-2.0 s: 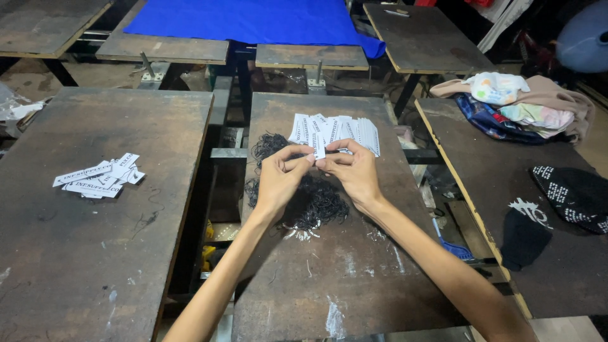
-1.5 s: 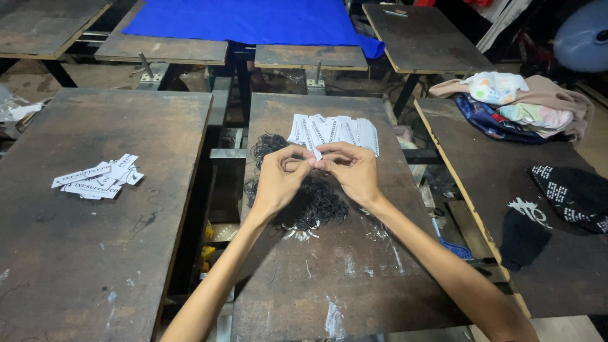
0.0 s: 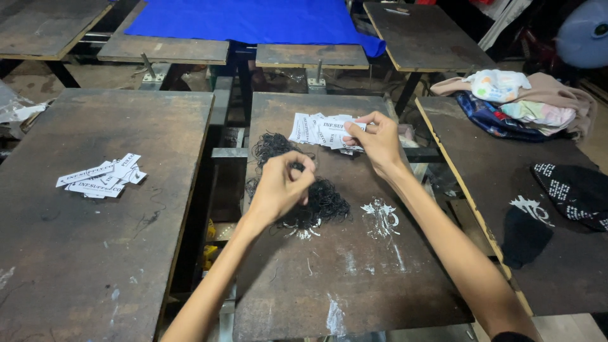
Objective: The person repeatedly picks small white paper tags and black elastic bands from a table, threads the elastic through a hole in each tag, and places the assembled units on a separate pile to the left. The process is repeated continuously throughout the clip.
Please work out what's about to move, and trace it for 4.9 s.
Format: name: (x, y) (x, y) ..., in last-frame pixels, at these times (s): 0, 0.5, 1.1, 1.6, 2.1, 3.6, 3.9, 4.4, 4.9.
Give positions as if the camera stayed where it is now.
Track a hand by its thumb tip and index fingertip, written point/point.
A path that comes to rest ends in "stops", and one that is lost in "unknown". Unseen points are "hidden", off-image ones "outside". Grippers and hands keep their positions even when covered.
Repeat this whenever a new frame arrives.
white printed paper tag: (340, 126) (341, 117) (320, 157) (325, 150) (337, 119) (315, 135) (313, 138) (314, 140) (285, 136)
thin black elastic string: (314, 143) (316, 142) (292, 147) (306, 136) (329, 133) (306, 137) (304, 140) (304, 140) (274, 137)
left hand: (313, 172)/(315, 174) (323, 194)/(321, 197) (289, 129)/(295, 130) (301, 120)/(305, 121) (321, 171)/(325, 173) (309, 158)/(315, 154) (310, 150)/(312, 153) (309, 151)/(307, 151) (267, 141)/(268, 148)
right hand: (346, 125)/(355, 123) (350, 115)/(357, 114) (326, 149)/(329, 140) (329, 145)/(332, 136) (344, 119)/(352, 116) (321, 137)/(331, 133) (317, 139)/(327, 133) (314, 139)/(325, 132) (313, 138)/(318, 131)

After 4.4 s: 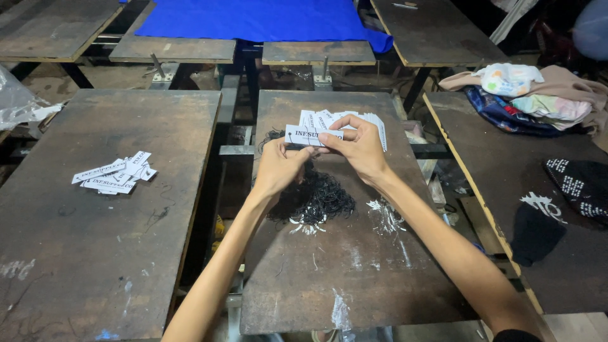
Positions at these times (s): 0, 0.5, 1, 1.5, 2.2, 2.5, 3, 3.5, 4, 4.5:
white printed paper tag: (314, 137) (286, 134) (132, 155) (116, 167) stops
thin black elastic string: (307, 138) (277, 135) (132, 157) hidden hidden hidden hidden hidden hidden hidden
thin black elastic string: hidden hidden hidden hidden hidden (322, 156) (341, 146) (358, 167) (339, 159) (332, 153)
left hand: (313, 148)/(310, 148) (271, 138)/(272, 146) (123, 160)/(108, 164) (138, 161)/(132, 165) (292, 154)/(287, 155) (302, 153)/(299, 154) (337, 157)/(336, 133) (304, 130)/(307, 126) (345, 179)/(347, 165) (316, 140)/(317, 130)
right hand: (317, 136)/(328, 129) (316, 136)/(321, 128) (330, 135)/(330, 132) (353, 139)/(351, 139) (319, 162)/(313, 159) (328, 154)/(330, 155) (345, 130)/(343, 123) (349, 136)/(345, 132) (342, 130)/(340, 127) (347, 168)/(340, 164)

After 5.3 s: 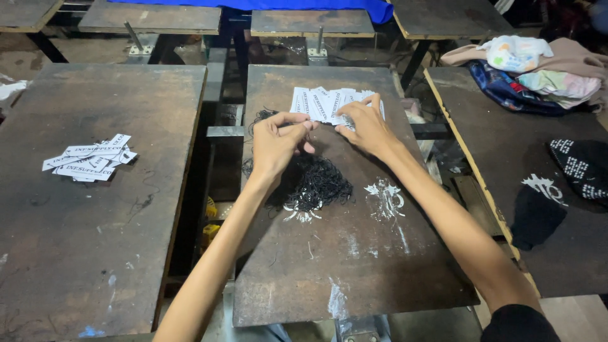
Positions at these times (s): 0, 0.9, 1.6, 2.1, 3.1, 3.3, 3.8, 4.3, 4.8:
white printed paper tag: hidden (346, 120) (329, 130) (334, 134) (331, 120) (334, 123) (335, 124) (331, 140) (304, 98)
thin black elastic string: (320, 123) (322, 134) (317, 135) (323, 133) (319, 136) (320, 137) (332, 112) (349, 105) (322, 110)
left hand: (309, 125)/(307, 119) (317, 138)/(315, 127) (321, 135)/(317, 130) (321, 131)/(321, 128) (318, 134)/(320, 131) (317, 135)/(321, 133) (305, 131)/(309, 133) (301, 143)/(308, 151) (279, 111)/(285, 113)
right hand: (339, 129)/(338, 116) (338, 131)/(339, 130) (337, 124)/(339, 119) (332, 135)/(326, 132) (324, 133)/(320, 132) (323, 135)/(326, 137) (356, 97)/(360, 99) (401, 64)/(399, 68) (362, 118)/(364, 118)

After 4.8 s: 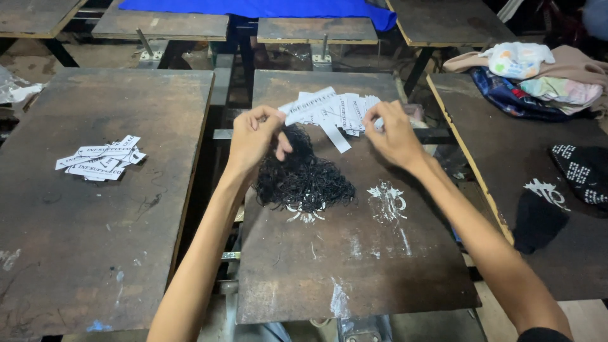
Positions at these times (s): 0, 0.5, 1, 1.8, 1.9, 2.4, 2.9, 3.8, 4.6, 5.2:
white printed paper tag: (307, 105) (307, 103) (323, 138) (322, 126) (322, 131) (306, 128) (120, 141) (113, 150) stops
thin black elastic string: (325, 116) (306, 135) (336, 115) (317, 124) (318, 129) (305, 127) (119, 142) hidden hidden hidden
thin black elastic string: hidden hidden hidden hidden hidden hidden hidden (336, 170) (351, 168) (359, 151)
left hand: (283, 117)/(289, 119) (284, 115)/(284, 117) (296, 123)/(289, 139) (292, 125)/(294, 133) (290, 130)/(292, 136) (279, 132)/(282, 136) (93, 150)/(95, 152) (228, 130)/(231, 129) (343, 164)/(340, 167) (355, 124)/(356, 134)
right hand: (364, 123)/(366, 124) (325, 161)/(328, 163) (372, 85)/(374, 90) (346, 111)/(350, 113) (346, 113)/(348, 115) (336, 124)/(335, 122) (347, 129)/(344, 131) (339, 169)/(336, 169) (365, 176)/(359, 167) (364, 177)/(366, 170)

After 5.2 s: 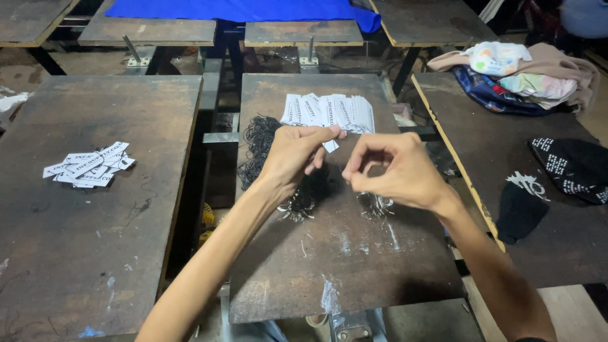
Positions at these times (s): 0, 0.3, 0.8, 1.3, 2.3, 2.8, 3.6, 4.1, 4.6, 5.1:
white printed paper tag: (324, 138) (324, 138) (324, 138) (322, 137) (319, 148) (315, 149) (306, 149) (310, 145) (311, 134) (304, 136)
thin black elastic string: (343, 154) (330, 173) (313, 171) (296, 153) (296, 156) (298, 154) (297, 151) (295, 144) (298, 127) (310, 118)
left hand: (338, 127)/(341, 137) (322, 128)/(322, 137) (307, 146)/(313, 144) (289, 154)/(292, 147) (293, 161)/(294, 154) (294, 160)/(297, 152) (291, 159)/(298, 154) (287, 149)/(294, 144) (283, 138)/(288, 137) (277, 135)/(282, 135)
right hand: (349, 179)/(350, 173) (341, 223)/(338, 221) (322, 203)/(320, 201) (327, 148)/(331, 142) (325, 153)/(322, 148) (321, 155)/(320, 155) (303, 155)/(300, 151) (306, 143)/(301, 145) (309, 118)/(309, 118) (340, 99)/(340, 98)

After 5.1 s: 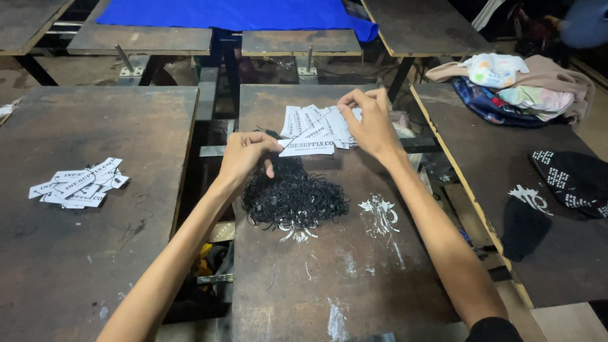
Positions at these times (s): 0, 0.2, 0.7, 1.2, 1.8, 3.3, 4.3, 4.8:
white printed paper tag: (307, 146) (303, 139) (280, 130) (292, 130) (301, 143) (294, 141) (132, 132) (63, 182)
thin black elastic string: (312, 127) (308, 129) (296, 130) (302, 123) (285, 138) (293, 142) (111, 127) hidden
left hand: (279, 145)/(283, 145) (274, 143)/(278, 142) (256, 132)/(259, 133) (264, 133)/(267, 136) (275, 144)/(277, 145) (271, 139)/(274, 135) (103, 126)/(100, 128) (46, 163)/(39, 167)
right hand: (342, 108)/(342, 107) (350, 115)/(350, 116) (344, 142)/(348, 147) (347, 135)/(348, 139) (315, 148)/(313, 152) (316, 130)/(316, 127) (331, 121)/(329, 119) (327, 170)/(326, 169)

